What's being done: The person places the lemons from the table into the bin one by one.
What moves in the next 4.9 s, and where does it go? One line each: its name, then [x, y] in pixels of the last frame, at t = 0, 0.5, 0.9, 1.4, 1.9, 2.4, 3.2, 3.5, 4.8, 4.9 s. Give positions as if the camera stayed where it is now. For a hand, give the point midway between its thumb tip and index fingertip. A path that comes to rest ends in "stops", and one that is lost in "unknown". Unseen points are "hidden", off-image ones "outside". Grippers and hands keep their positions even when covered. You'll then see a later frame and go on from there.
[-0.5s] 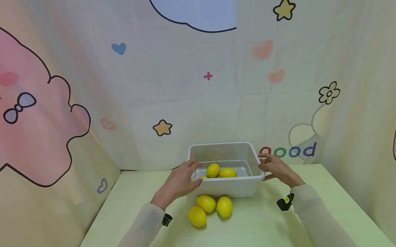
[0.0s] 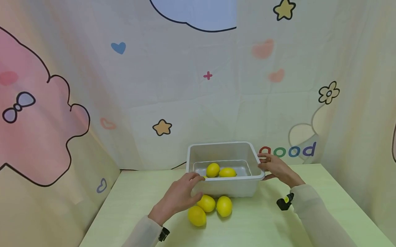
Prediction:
yellow lemon: [197, 216] [197, 216] [197, 216] [197, 216] [198, 218] [198, 225] [197, 227] [197, 226] [198, 203] [198, 201]
left hand: [206, 183] [206, 195] [207, 203] [206, 209] [205, 212] [206, 222] [203, 224] [204, 223] [205, 199] [205, 197]

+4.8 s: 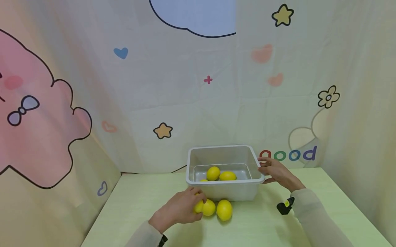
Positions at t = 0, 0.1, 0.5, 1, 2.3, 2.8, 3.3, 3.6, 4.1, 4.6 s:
yellow lemon: [197, 206] [197, 204] [197, 193] [196, 184] [201, 165] [203, 159] [206, 154] [207, 153] [208, 156] [203, 176]
left hand: [205, 202] [205, 200] [204, 191] [204, 182] [208, 165] [210, 160] [212, 156] [213, 155] [214, 159] [214, 160]

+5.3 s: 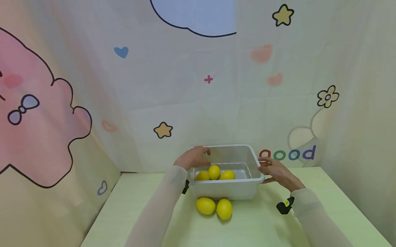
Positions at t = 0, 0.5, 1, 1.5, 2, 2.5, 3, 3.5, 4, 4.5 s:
yellow lemon: [206, 206] [206, 206] [206, 206] [206, 206] [206, 206] [206, 206] [206, 206] [206, 206] [208, 207] [207, 214]
left hand: [212, 157] [211, 160] [213, 165] [215, 170] [215, 176] [216, 185] [215, 195] [215, 199] [213, 204] [213, 208]

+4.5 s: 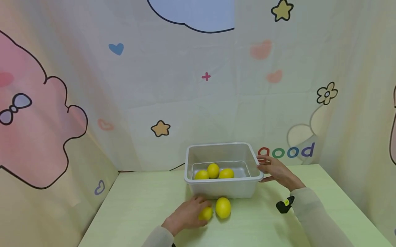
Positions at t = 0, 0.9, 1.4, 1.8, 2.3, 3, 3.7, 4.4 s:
yellow lemon: [205, 213] [203, 220] [202, 214] [203, 208] [202, 202] [200, 189] [201, 170] [204, 157]
left hand: [211, 207] [209, 216] [208, 210] [209, 204] [208, 199] [206, 185] [209, 168] [211, 157]

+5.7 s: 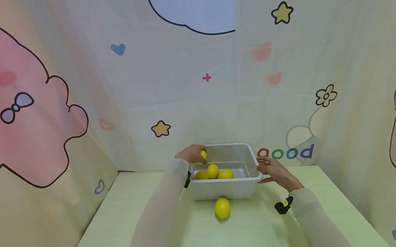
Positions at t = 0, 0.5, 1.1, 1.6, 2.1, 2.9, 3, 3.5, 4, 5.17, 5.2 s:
yellow lemon: [203, 154] [197, 174] stops
left hand: [208, 157] [208, 157] [210, 153] [209, 155] [212, 160] [221, 172] [222, 174] [227, 186] [229, 199] [228, 210] [228, 210]

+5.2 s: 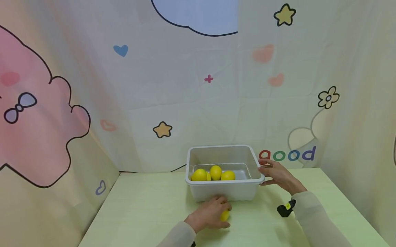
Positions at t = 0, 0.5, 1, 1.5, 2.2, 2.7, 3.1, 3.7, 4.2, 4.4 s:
yellow lemon: [224, 215] [224, 219] [225, 219] [228, 212] [227, 194] [228, 182] [229, 172] [231, 161] [229, 156] [229, 155]
left hand: [230, 212] [228, 216] [228, 216] [231, 209] [230, 192] [232, 180] [232, 171] [234, 162] [232, 157] [233, 156]

